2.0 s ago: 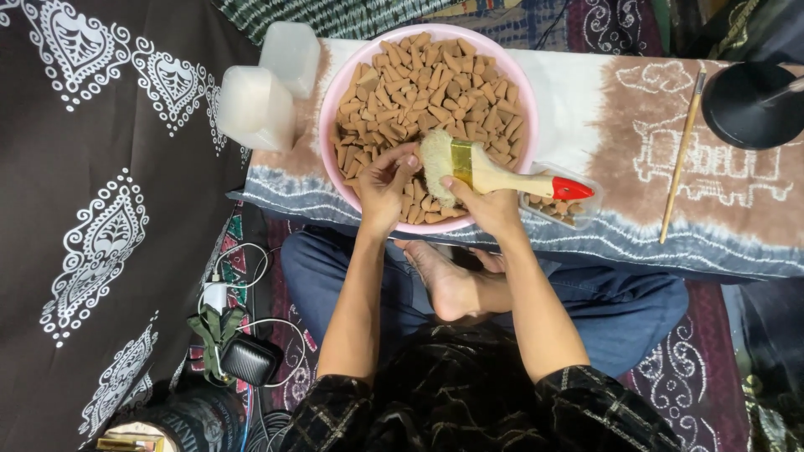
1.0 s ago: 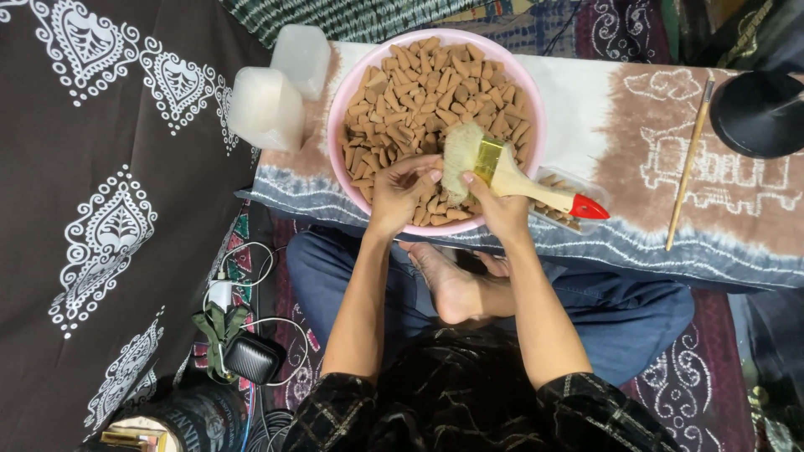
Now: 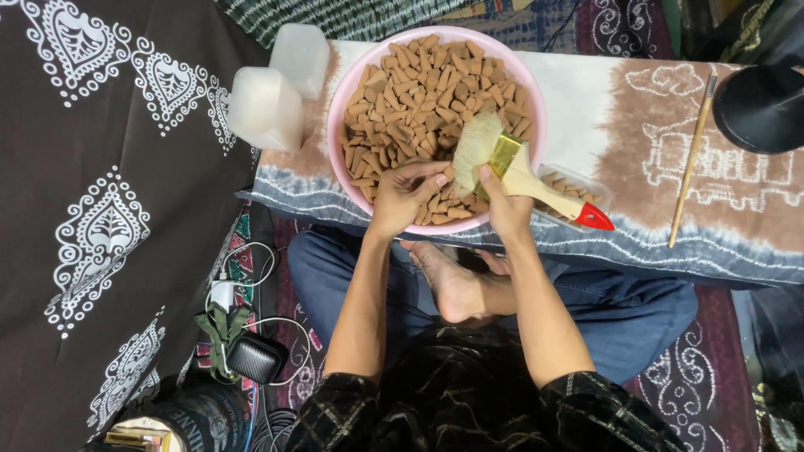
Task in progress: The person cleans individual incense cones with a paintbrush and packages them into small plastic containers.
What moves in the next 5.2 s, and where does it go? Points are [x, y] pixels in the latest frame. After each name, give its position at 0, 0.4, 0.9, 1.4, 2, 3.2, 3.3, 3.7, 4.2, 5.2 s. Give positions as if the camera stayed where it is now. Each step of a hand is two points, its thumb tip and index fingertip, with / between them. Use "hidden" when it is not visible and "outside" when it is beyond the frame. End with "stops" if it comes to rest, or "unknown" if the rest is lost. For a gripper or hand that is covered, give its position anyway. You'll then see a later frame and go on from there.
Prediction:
wide paintbrush with red-tipped wooden handle: [523, 180] [501, 177] [500, 176] [499, 176] [494, 177] [506, 177] [515, 177] [499, 175] stops
small brown incense cone: [448, 172] [432, 161] [428, 159] [427, 157] [423, 157] [427, 154] [435, 159] [427, 157] stops
left hand: [446, 179]/[447, 165] [429, 165]/[429, 150] [432, 163]/[431, 151] [425, 163]/[426, 149] [418, 163]/[421, 146] [421, 158]/[425, 142] [431, 165]/[436, 148] [426, 162]/[424, 143] [428, 162]/[429, 150] [429, 160]/[425, 142]
right hand: [477, 167]/[494, 155] [452, 176]/[465, 180] [450, 180]/[470, 170] [450, 182]/[469, 168] [444, 187]/[466, 170] [453, 173]/[470, 163] [464, 165]/[477, 161] [451, 182]/[467, 167] [448, 183]/[466, 165] [454, 179]/[469, 170]

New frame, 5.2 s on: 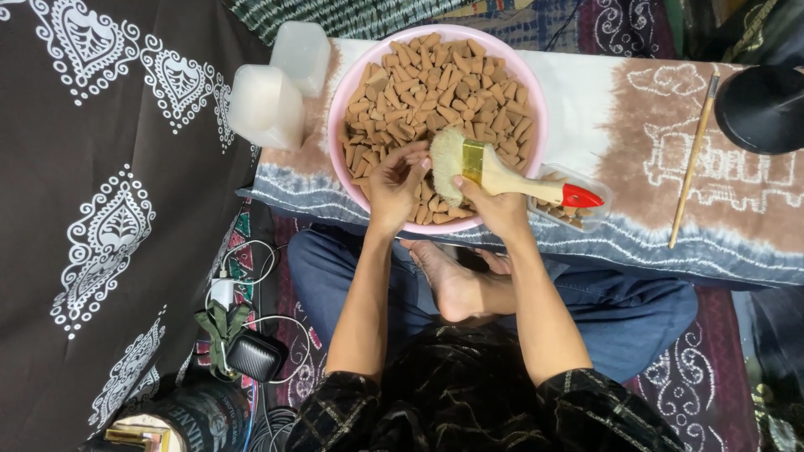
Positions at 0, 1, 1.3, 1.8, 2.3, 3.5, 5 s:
small brown incense cone: [426, 157] [429, 158] [437, 161] [438, 163] [442, 163] [434, 161] [428, 160]
left hand: [430, 160]/[427, 142] [431, 162]/[428, 148] [434, 164]/[433, 150] [437, 168]/[437, 155] [439, 167]/[439, 154] [431, 165]/[431, 151] [425, 165]/[430, 149]
right hand: [455, 180]/[470, 170] [452, 178]/[470, 166] [470, 162]/[482, 160] [462, 171]/[473, 168] [466, 171]/[482, 165] [453, 177]/[472, 169] [450, 186]/[468, 164]

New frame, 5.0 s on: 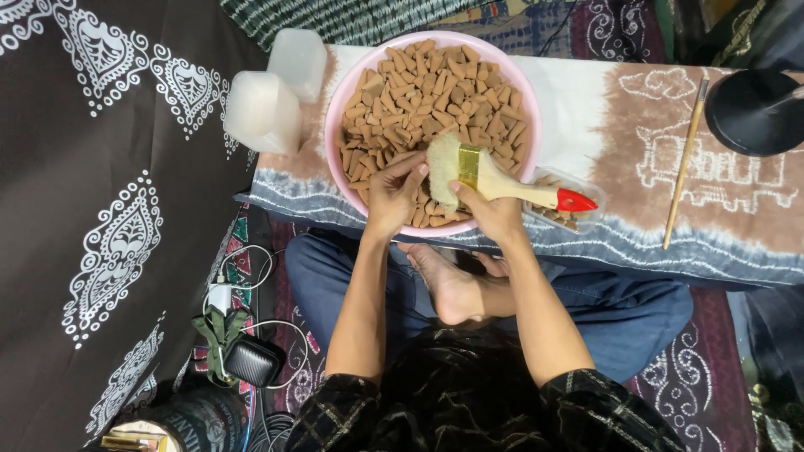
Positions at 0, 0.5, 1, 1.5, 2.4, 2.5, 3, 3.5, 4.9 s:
wide paintbrush with red-tipped wooden handle: [496, 181] [500, 178] [499, 180] [503, 177] [500, 169] [505, 169] [504, 162] [496, 163] [493, 164]
left hand: [423, 167]/[427, 152] [424, 168]/[415, 139] [418, 162]/[422, 146] [423, 162]/[423, 149] [440, 162]/[435, 148] [437, 159]/[436, 143] [433, 151]/[432, 139] stops
right hand: [448, 188]/[465, 166] [453, 189]/[470, 173] [450, 188]/[467, 175] [452, 176]/[467, 166] [456, 177]/[470, 171] [457, 172]/[474, 166] [458, 161]/[472, 159] [452, 168]/[463, 183] [447, 174]/[464, 176]

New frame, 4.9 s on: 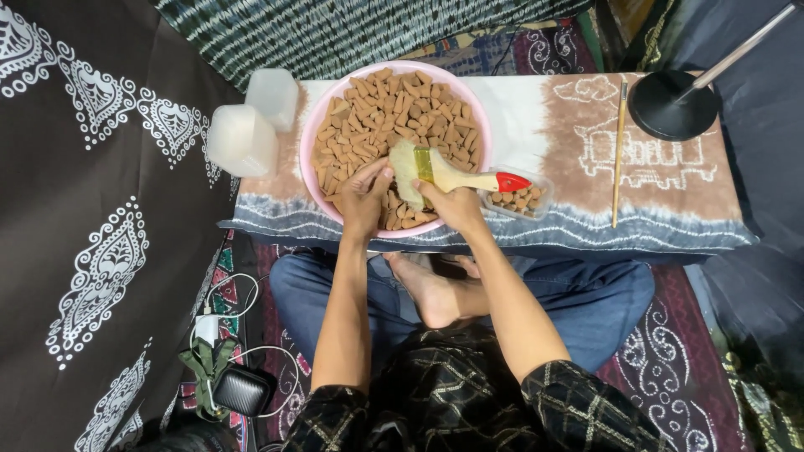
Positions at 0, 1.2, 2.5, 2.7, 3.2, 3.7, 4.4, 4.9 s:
right hand: [409, 187]/[427, 190] [412, 187]/[429, 182] [414, 169]/[429, 174] [407, 176]/[420, 187] [409, 186]/[425, 181] stops

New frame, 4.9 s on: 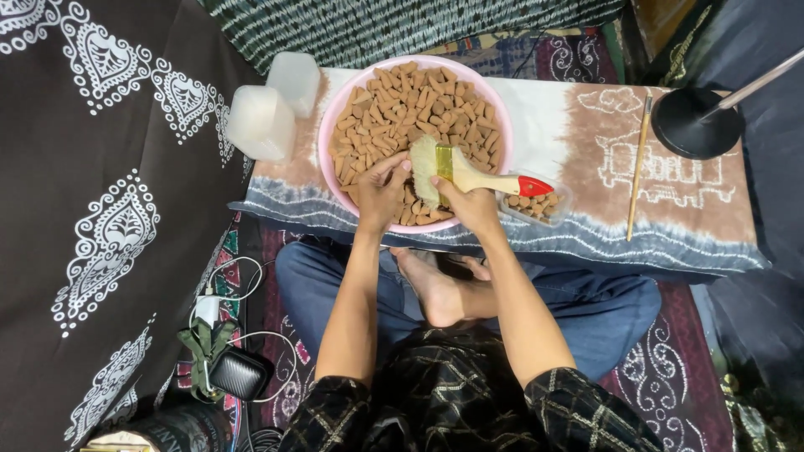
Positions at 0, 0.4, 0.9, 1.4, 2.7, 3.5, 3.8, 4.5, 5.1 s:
wide paintbrush with red-tipped wooden handle: [471, 175] [481, 175] [479, 175] [478, 175] [489, 178] [477, 178] [481, 177] [472, 177] [484, 180]
right hand: [428, 181]/[448, 179] [436, 166]/[451, 168] [433, 173]/[450, 174] [432, 175]/[449, 182] [443, 164]/[458, 162] [434, 182]/[453, 173] [435, 171]/[450, 172] [428, 186]/[454, 176] [435, 158]/[457, 160]

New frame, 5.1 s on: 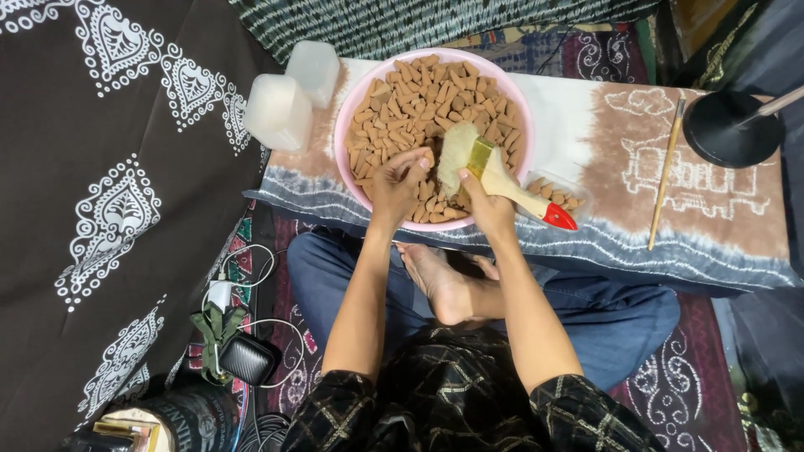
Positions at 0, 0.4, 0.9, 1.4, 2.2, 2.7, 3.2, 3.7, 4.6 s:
right hand: [451, 155]/[473, 158] [451, 167]/[469, 171] [448, 163]/[469, 166] [456, 159]/[470, 164] [452, 182]/[469, 181] [460, 167]/[471, 166] [448, 182]/[467, 179] [450, 179]/[465, 179] [463, 170]/[474, 166]

